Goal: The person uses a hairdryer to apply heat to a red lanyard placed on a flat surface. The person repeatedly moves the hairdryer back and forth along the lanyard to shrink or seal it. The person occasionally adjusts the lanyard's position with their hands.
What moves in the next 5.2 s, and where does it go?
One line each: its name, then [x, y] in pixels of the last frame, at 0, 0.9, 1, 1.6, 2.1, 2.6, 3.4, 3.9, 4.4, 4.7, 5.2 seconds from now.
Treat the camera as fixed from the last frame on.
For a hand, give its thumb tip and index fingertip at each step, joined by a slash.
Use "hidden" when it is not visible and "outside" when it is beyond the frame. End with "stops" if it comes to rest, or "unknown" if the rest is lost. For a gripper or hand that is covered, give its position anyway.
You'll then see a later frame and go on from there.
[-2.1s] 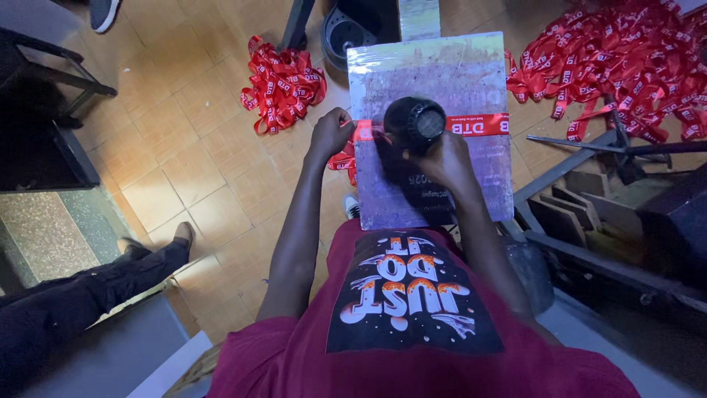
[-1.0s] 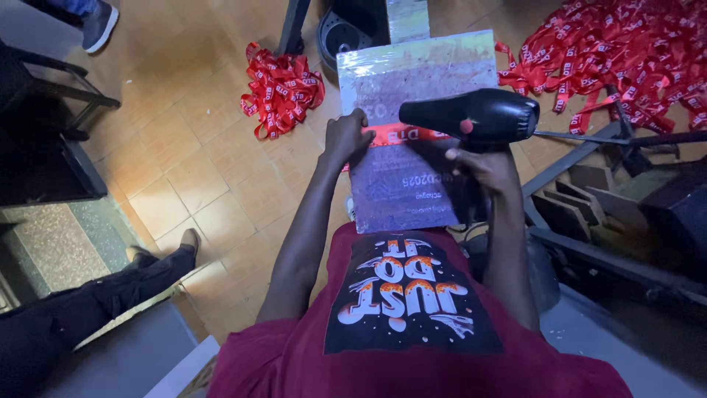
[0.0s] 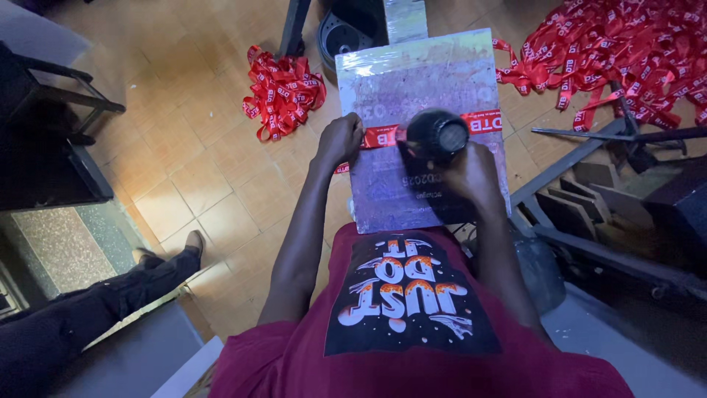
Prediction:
black hairdryer: [435, 136] [442, 125] [445, 125] [421, 129] [444, 134] [417, 127] [458, 122] [429, 132] [447, 132] [424, 140] [456, 131]
red printed lanyard: [395, 135] [403, 134] [403, 134] [385, 137] [403, 136] [451, 125] [410, 136] [391, 141] [404, 137] [459, 128] [412, 137]
left hand: [362, 130]/[358, 130] [362, 131]/[359, 133] [361, 131]/[359, 133] [362, 132]/[358, 133] [362, 129]/[358, 131] [368, 133]/[361, 131] [352, 143]/[348, 138] [373, 143]/[370, 130] stops
right hand: [436, 171]/[446, 170] [431, 155]/[453, 153] [440, 154]/[458, 154] [415, 159]/[438, 156] [439, 164]/[461, 159] [417, 157]/[432, 143] [455, 156]/[470, 148] [431, 165]/[445, 153] [452, 166]/[459, 160] [425, 169]/[442, 161] [453, 164]/[468, 159]

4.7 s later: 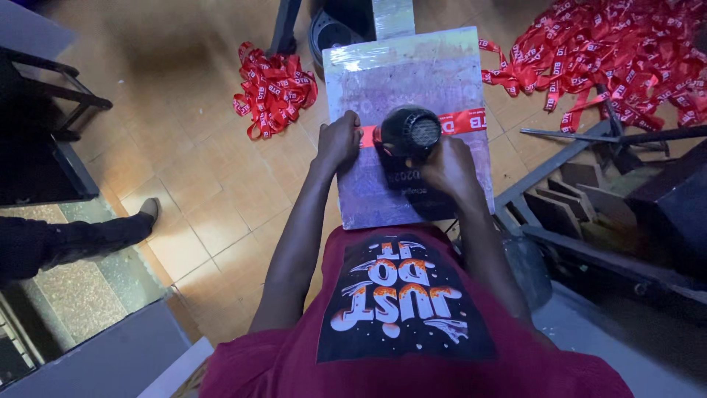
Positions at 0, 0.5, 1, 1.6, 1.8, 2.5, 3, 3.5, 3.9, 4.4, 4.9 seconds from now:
black hairdryer: [410, 134] [442, 125] [408, 136] [422, 133] [399, 131] [436, 120] [428, 124] [443, 122] [406, 133] [430, 134] [421, 138]
red printed lanyard: [446, 124] [400, 132] [442, 125] [387, 134] [435, 125] [396, 133] [390, 133] [402, 133] [441, 126] [394, 134] [386, 135]
left hand: [359, 131]/[356, 124] [359, 133]/[355, 125] [360, 133]/[355, 124] [360, 133]/[355, 125] [361, 133]/[354, 125] [377, 132]/[370, 123] [352, 130]/[345, 126] [362, 134]/[357, 128] stops
right hand: [411, 162]/[428, 155] [439, 158]/[454, 153] [407, 165]/[427, 158] [428, 168]/[438, 154] [401, 160]/[419, 146] [427, 151]/[446, 145] [421, 152]/[439, 149] [435, 154]/[456, 146] [406, 164]/[422, 153] [427, 164]/[444, 158] [419, 170]/[436, 157]

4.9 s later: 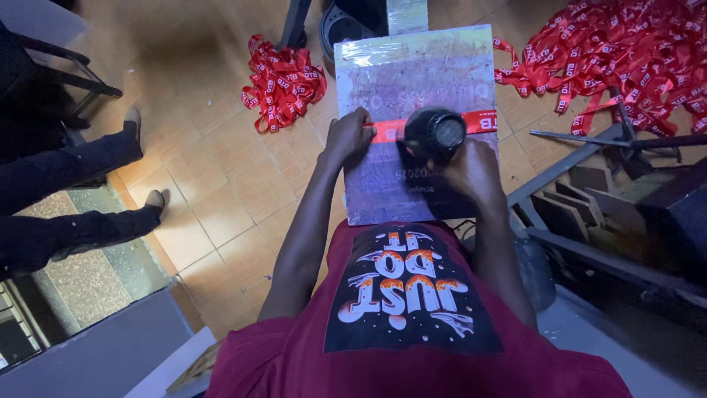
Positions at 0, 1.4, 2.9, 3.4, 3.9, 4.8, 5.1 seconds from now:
black hairdryer: [434, 135] [459, 121] [442, 129] [432, 133] [443, 127] stops
red printed lanyard: [398, 130] [412, 131] [405, 133] stops
right hand: [431, 168]/[449, 155] [457, 147]/[472, 147] [444, 159]/[459, 153] [435, 160]/[448, 152] [437, 151]/[461, 150] stops

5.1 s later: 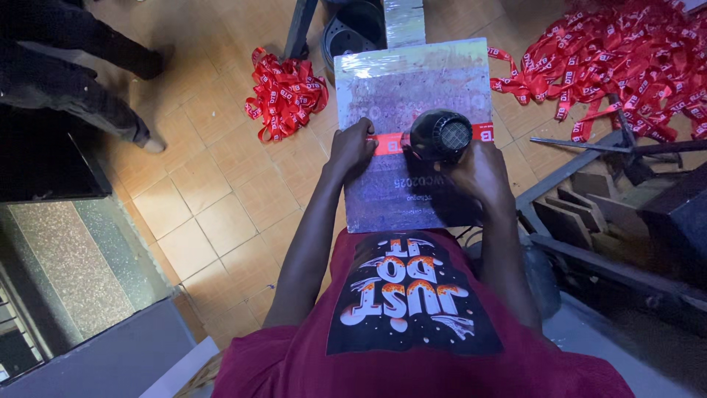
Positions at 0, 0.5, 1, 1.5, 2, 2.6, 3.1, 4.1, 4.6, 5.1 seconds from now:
black hairdryer: [440, 137] [431, 145] [467, 136] [445, 136] [422, 143] [434, 145] [457, 139] [453, 129] [440, 133] [439, 141]
left hand: [375, 143]/[370, 131] [378, 146]/[374, 133] [343, 148]/[338, 141] [374, 144]/[369, 134] [377, 144]/[370, 133] [376, 143]/[369, 132] [374, 146]/[372, 130] [382, 140]/[372, 131] stops
right hand: [435, 162]/[457, 158] [434, 172]/[449, 164] [461, 169]/[481, 164] [448, 165]/[459, 159] [435, 173]/[440, 167] [432, 173]/[446, 173] [444, 175]/[460, 166] [456, 156]/[470, 150] [432, 157]/[453, 159] [449, 162]/[454, 170]

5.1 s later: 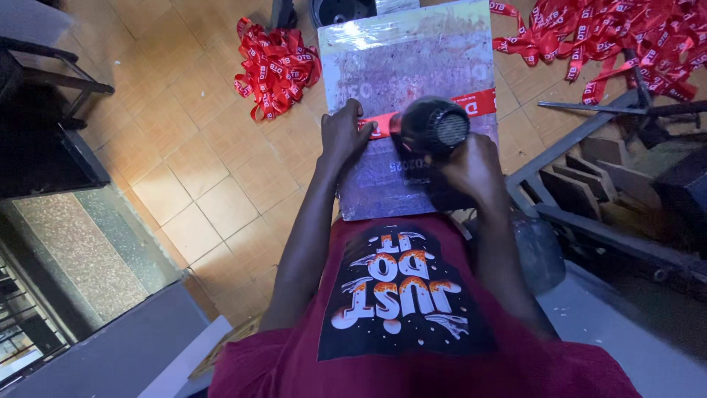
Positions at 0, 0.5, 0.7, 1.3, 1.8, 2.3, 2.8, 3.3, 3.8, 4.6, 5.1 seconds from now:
black hairdryer: [432, 128] [463, 123] [451, 132] [465, 120] [428, 118] [427, 125] [435, 126] [448, 111] [441, 115] [471, 112] [454, 117]
red printed lanyard: [387, 125] [414, 120] [410, 123] [414, 116] [387, 124] [387, 123] [396, 120] [405, 118] [399, 122] [410, 118] [402, 119]
left hand: [373, 125]/[361, 113] [369, 136]/[362, 121] [374, 132]/[370, 114] [347, 128]/[340, 126] [371, 124]/[365, 114] [372, 124]/[365, 114] [372, 123]/[364, 113] [372, 124]/[364, 114] [375, 129]/[372, 112] [378, 126]/[375, 105] [382, 119]/[380, 97]
right hand: [443, 152]/[450, 159] [473, 152]/[487, 146] [462, 160]/[475, 155] [467, 148]/[483, 147] [424, 147]/[448, 145] [427, 159]/[442, 142] [446, 154]/[453, 152] [443, 143]/[463, 140] [441, 145]/[456, 139] [457, 151]/[475, 143] [441, 146]/[462, 140]

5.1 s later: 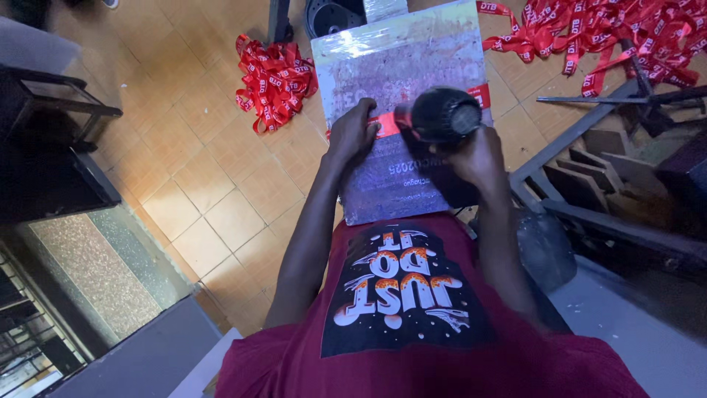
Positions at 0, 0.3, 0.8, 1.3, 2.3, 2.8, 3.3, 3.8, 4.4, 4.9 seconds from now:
black hairdryer: [445, 117] [469, 109] [442, 122] [459, 121] [438, 126] [449, 118] [437, 111] [415, 120] [416, 127] [435, 119]
red printed lanyard: [395, 123] [405, 121] [392, 123] [410, 119] [397, 122] [400, 117] [395, 121] [378, 125] [382, 123] [398, 119]
left hand: [376, 124]/[373, 102] [377, 124]/[373, 103] [378, 123]/[374, 104] [376, 123]/[372, 105] [375, 124]/[370, 106] [332, 130]/[331, 122] [363, 129]/[360, 115] [366, 125]/[359, 111] stops
right hand: [434, 146]/[454, 139] [447, 146]/[469, 133] [441, 152]/[456, 144] [459, 154]/[478, 147] [439, 158]/[459, 150] [448, 155]/[467, 145] [432, 143]/[453, 136] [419, 152]/[435, 138] [419, 160]/[435, 146] [433, 149]/[453, 143]

